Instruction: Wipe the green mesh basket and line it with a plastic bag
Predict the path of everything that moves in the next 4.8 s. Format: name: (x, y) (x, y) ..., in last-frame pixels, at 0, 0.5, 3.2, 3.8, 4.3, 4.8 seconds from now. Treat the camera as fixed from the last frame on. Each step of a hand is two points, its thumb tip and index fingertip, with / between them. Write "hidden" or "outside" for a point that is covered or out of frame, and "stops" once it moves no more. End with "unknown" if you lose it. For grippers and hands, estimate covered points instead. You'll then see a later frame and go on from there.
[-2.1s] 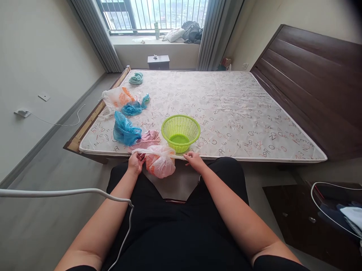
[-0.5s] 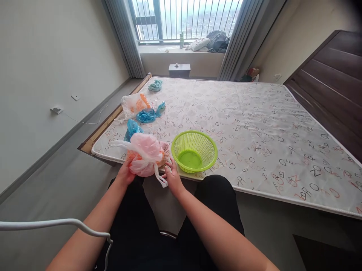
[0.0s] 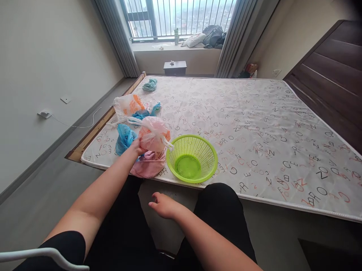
translucent white plastic bag with pink contents: (154, 135) (135, 139) (125, 142) stops
green mesh basket: (191, 160) (191, 160) (187, 187) (192, 185) (193, 186) (187, 187)
pink cloth: (150, 164) (150, 164) (175, 201) (202, 163) (181, 179) (175, 195)
left hand: (144, 134)/(148, 134) (132, 147)/(127, 148) (168, 181)/(172, 164) (166, 181)/(173, 165) (168, 179)/(172, 167) (166, 175)/(171, 163)
right hand: (149, 205)/(150, 198) (147, 207)/(150, 201) (171, 196)/(168, 183) (190, 172)/(186, 163) (178, 174)/(179, 169) (176, 198)/(175, 188)

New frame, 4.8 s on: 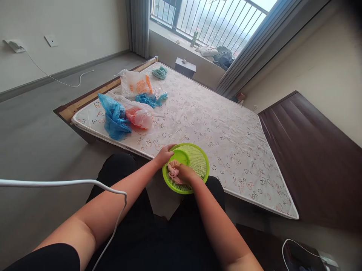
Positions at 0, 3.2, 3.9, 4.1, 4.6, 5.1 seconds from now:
right hand: (173, 175)/(172, 169) (175, 175)/(176, 170) (170, 162)/(170, 160) (168, 165)/(167, 163) (174, 161)/(175, 155) (173, 162)/(169, 159)

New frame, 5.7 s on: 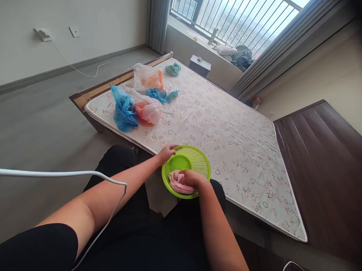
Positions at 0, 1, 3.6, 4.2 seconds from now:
green mesh basket: (186, 171) (189, 169) (199, 164) (193, 165)
pink cloth: (179, 182) (176, 165) (187, 163) (182, 170)
left hand: (174, 154)/(181, 148) (176, 154)/(182, 147) (187, 161)/(189, 151) (178, 156)/(186, 148)
right hand: (183, 183)/(179, 182) (176, 160)/(175, 152) (186, 155)/(183, 151) (181, 161)/(177, 158)

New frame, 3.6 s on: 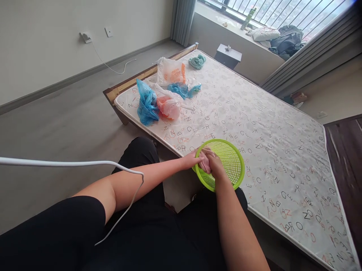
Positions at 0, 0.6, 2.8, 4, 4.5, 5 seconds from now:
green mesh basket: (219, 165) (213, 165) (210, 151) (212, 154) (220, 163) (212, 150)
pink cloth: (205, 162) (199, 168) (203, 156) (202, 161) (208, 151) (212, 144)
left hand: (206, 160)/(209, 150) (197, 153)/(206, 146) (193, 144)/(198, 137) (194, 145)/(198, 139) (201, 154)/(208, 147) (196, 144)/(201, 134)
right hand: (205, 154)/(202, 149) (199, 159)/(195, 156) (208, 153)/(203, 148) (201, 162)/(201, 160) (215, 147)/(214, 142) (219, 145)/(219, 138)

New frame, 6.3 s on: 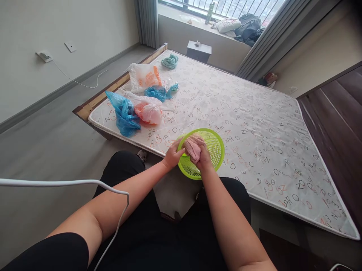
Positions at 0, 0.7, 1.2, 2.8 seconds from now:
pink cloth: (192, 148) (187, 153) stops
right hand: (197, 143)/(194, 139) (186, 150)/(183, 146) (187, 156)/(183, 155) (187, 152)/(185, 147)

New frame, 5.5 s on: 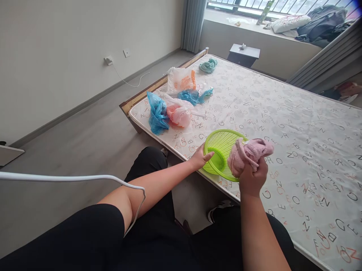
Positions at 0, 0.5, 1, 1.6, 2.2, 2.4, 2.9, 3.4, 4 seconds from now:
green mesh basket: (224, 154) (226, 153) (228, 150) (229, 150) (231, 151) stops
pink cloth: (248, 154) (242, 154) (245, 152) (245, 152) (245, 152) (245, 152) (232, 157) stops
right hand: (248, 162)/(257, 154) (243, 160)/(251, 151) (250, 160)/(256, 152) (249, 160)/(256, 151) (252, 160)/(257, 152) (253, 160)/(256, 151) (247, 159)/(239, 155) stops

